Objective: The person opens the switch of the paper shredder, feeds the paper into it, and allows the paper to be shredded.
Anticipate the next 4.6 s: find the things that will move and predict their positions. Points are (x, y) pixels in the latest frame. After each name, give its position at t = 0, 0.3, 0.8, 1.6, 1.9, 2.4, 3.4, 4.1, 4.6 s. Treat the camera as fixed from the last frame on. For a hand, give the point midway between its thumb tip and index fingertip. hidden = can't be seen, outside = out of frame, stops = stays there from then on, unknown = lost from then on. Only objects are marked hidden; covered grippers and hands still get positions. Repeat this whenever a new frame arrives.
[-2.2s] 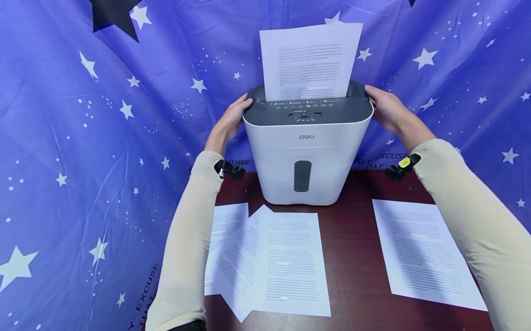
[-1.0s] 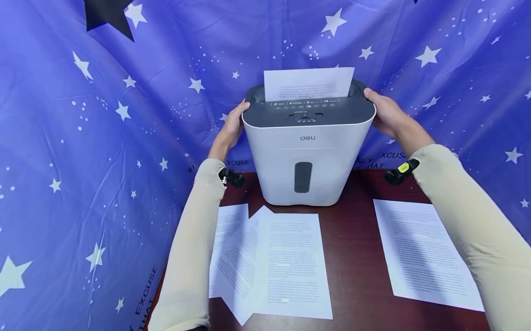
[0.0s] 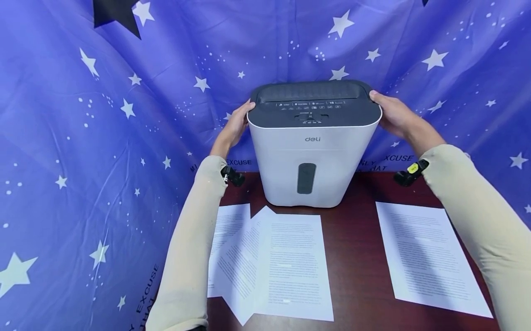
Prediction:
left hand: (260, 100) (260, 100) (260, 100) (260, 100) (260, 99) (255, 109) (258, 213) (265, 229) (267, 229)
right hand: (374, 94) (373, 94) (374, 95) (373, 94) (370, 92) (388, 103) (353, 216) (339, 230) (338, 229)

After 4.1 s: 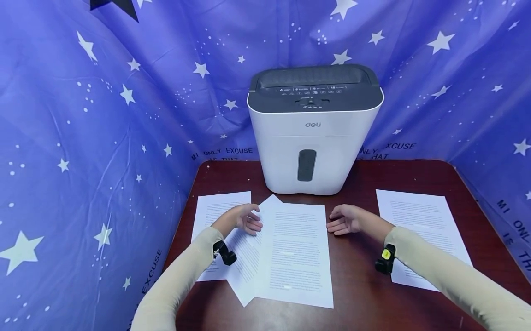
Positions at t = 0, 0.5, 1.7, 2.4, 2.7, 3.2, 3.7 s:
printed paper sheet: (295, 253) (295, 253) (299, 246) (300, 239) (303, 240) (304, 231) hidden
left hand: (266, 217) (268, 217) (275, 217) (274, 216) (278, 226) (274, 224) unknown
right hand: (339, 218) (338, 217) (336, 217) (337, 234) (339, 234) (342, 225) unknown

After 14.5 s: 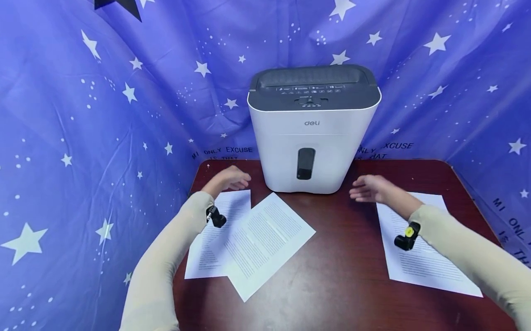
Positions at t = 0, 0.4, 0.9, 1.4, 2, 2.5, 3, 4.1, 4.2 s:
printed paper sheet: (262, 243) (262, 243) (262, 243) (266, 242) (270, 238) (279, 240) (291, 238) (303, 192) hidden
left hand: (256, 179) (257, 203) (259, 207) (258, 210) (262, 210) (269, 213) (271, 220) (271, 188) unknown
right hand: (361, 184) (331, 225) (323, 232) (324, 232) (328, 236) (321, 239) (329, 229) (344, 186) unknown

